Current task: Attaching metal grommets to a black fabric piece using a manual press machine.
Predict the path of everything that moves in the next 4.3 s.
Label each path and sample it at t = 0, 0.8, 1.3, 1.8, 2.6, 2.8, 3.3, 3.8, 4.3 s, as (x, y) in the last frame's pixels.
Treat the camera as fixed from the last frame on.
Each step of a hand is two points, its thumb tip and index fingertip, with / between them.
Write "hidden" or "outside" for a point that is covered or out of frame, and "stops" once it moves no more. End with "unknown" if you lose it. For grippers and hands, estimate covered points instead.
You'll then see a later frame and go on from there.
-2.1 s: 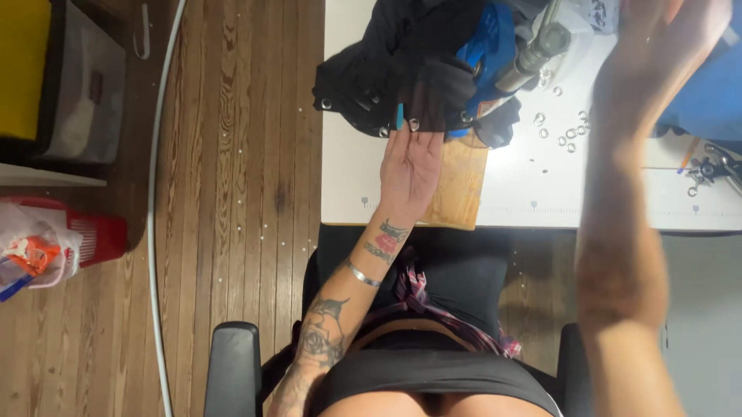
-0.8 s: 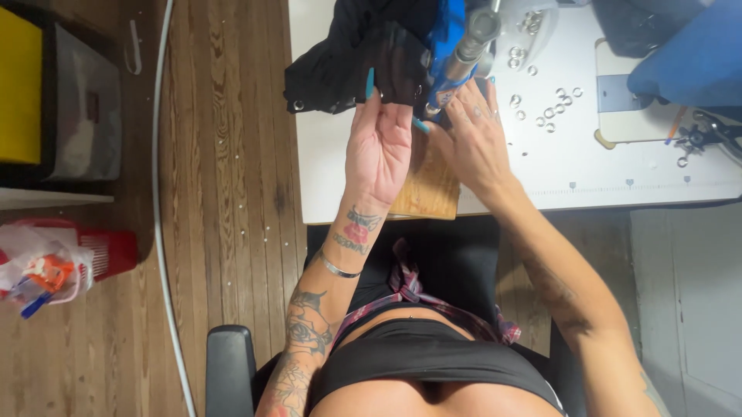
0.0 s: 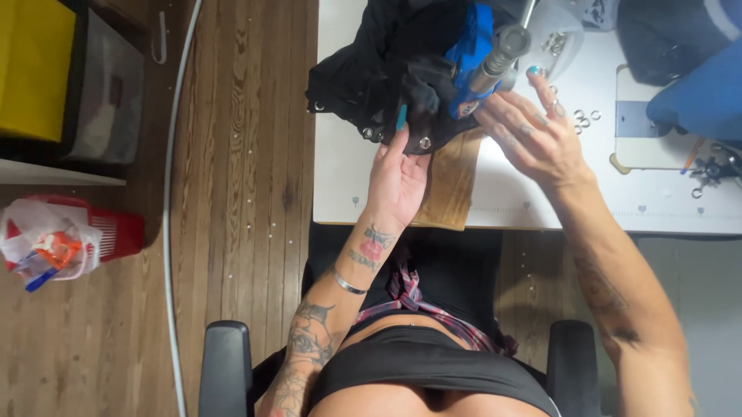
black fabric piece: (397, 67) (408, 56) (420, 44) (421, 50) (410, 49) (406, 45) (413, 29) (416, 30) (399, 55)
silver metal grommet: hidden hidden hidden (585, 178) (511, 130) (458, 115) (448, 121) stops
left hand: (403, 122)/(409, 102) (396, 121)/(407, 107) (399, 111)/(413, 101) (398, 112)/(417, 101) (396, 95)/(414, 90) (391, 84)/(405, 82) (394, 70)/(411, 64) (384, 56)/(401, 61) (372, 101)/(401, 94)
right hand: (490, 107)/(477, 102) (576, 147)/(616, 103) (561, 182)/(580, 142) (580, 186)/(608, 160) (511, 152)/(539, 134) (457, 116)/(492, 95) (487, 136)/(517, 94) (597, 49)/(598, 45) (565, 94)/(555, 95)

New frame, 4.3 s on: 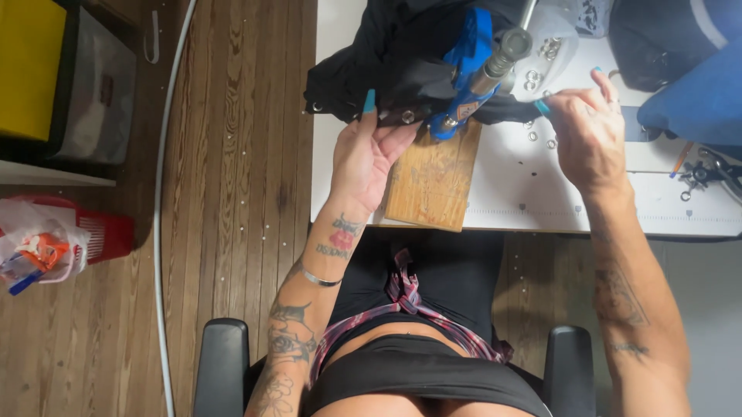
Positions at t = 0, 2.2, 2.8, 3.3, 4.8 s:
left hand: (374, 104)/(402, 98) (387, 105)/(390, 112) (399, 105)/(403, 97) (389, 106)/(394, 99) (371, 125)/(395, 107)
right hand: (560, 100)/(550, 101) (507, 26)/(522, 27) (465, 137)/(479, 118) (498, 116)/(493, 101) (594, 153)/(603, 137)

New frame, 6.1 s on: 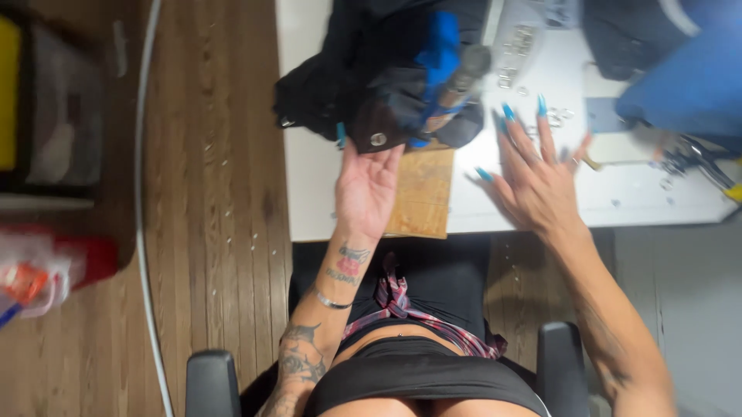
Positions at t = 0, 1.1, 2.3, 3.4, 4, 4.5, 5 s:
black fabric piece: (371, 72) (364, 81) (363, 80) (362, 84) (363, 77) (368, 70) (374, 65)
metal press lever: (493, 21) (493, 21) (493, 21) (493, 21) (493, 21) (506, 25) (532, 33)
silver grommet washer: hidden (510, 183) (419, 131) (418, 132) (422, 129) hidden hidden
left hand: (345, 137)/(364, 115) (343, 138)/(367, 114) (342, 137)/(363, 113) (344, 133)/(366, 111) (344, 128)/(366, 108) (344, 127)/(366, 104) (344, 123)/(364, 100)
right hand: (488, 178)/(501, 135) (517, 184)/(519, 167) (409, 139)/(421, 120) (410, 139)/(424, 120) (436, 172)/(458, 108) unknown

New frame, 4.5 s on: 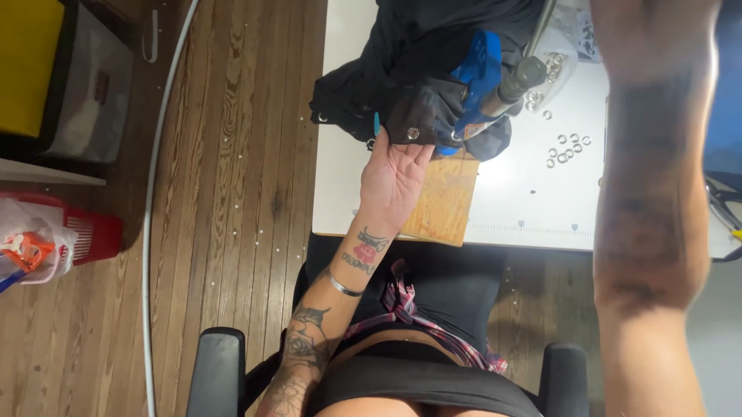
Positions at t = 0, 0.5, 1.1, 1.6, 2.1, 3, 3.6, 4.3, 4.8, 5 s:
black fabric piece: (412, 75) (417, 71) (426, 48) (433, 47) (421, 84) (420, 80) (420, 62) (427, 47) (426, 52) (428, 62)
metal press lever: (561, 41) (605, 41) (556, 149) (543, 160) (542, 52) stops
silver metal grommet: hidden hidden hidden hidden hidden hidden hidden (574, 197) (625, 176) (591, 155)
left hand: (381, 126)/(405, 106) (380, 123)/(404, 103) (380, 119)/(407, 98) (374, 113)/(400, 93) (401, 112)/(407, 108) (412, 126)/(419, 106) (410, 82)/(431, 78) (409, 72)/(421, 66) (402, 68)/(421, 51) (400, 70)/(411, 59)

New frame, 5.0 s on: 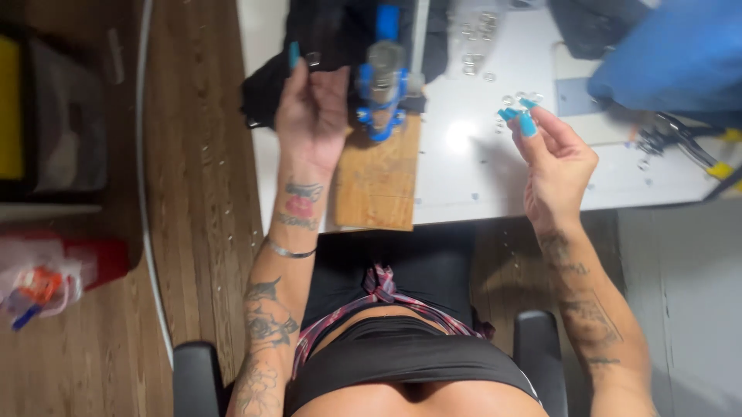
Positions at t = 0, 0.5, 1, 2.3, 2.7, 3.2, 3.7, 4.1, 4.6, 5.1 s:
black fabric piece: (330, 49) (308, 58) (306, 62) (303, 71) (303, 86) (299, 82) (303, 78) (303, 76) (297, 79) (307, 75)
silver metal grommet: (517, 118) (365, 130) (369, 134) stops
left hand: (302, 63)/(312, 48) (300, 62)/(311, 52) (301, 70)/(313, 55) (322, 93)/(334, 79) (318, 122)/(328, 98) (300, 124)/(314, 98) (304, 121)/(309, 108) (310, 107)/(314, 102) (319, 111)/(312, 98) (322, 120)/(322, 104)
right hand: (519, 124)/(527, 109) (361, 134)/(367, 115) (401, 112)/(408, 88) (425, 92)/(414, 83) (426, 121)/(404, 117) (434, 133)/(410, 128) (401, 116)/(418, 106) (424, 84)/(434, 93) (418, 108)/(430, 115) (429, 78)/(441, 84)

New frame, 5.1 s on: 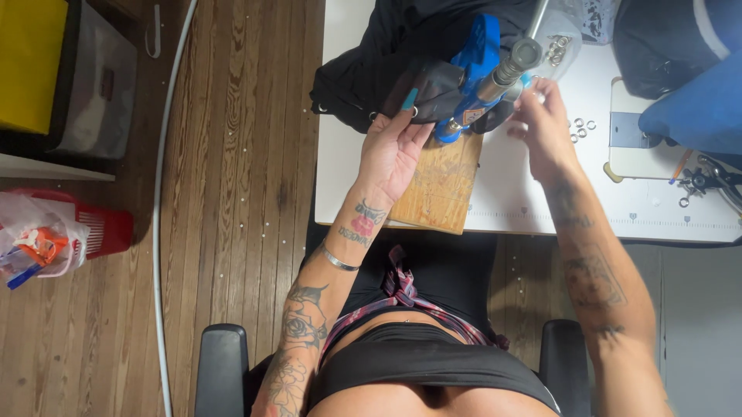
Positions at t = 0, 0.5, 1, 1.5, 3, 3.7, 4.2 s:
left hand: (410, 108)/(411, 94) (415, 98)/(420, 87) (404, 112)/(407, 85) (393, 108)/(401, 90) (392, 114)/(392, 94) (397, 111)/(400, 92) (395, 110)/(399, 92)
right hand: (522, 83)/(528, 92) (527, 80)/(547, 61) (502, 105)/(529, 77) (508, 102)/(539, 76) (522, 101)/(546, 90) (479, 164)/(500, 119) (473, 160)/(491, 114)

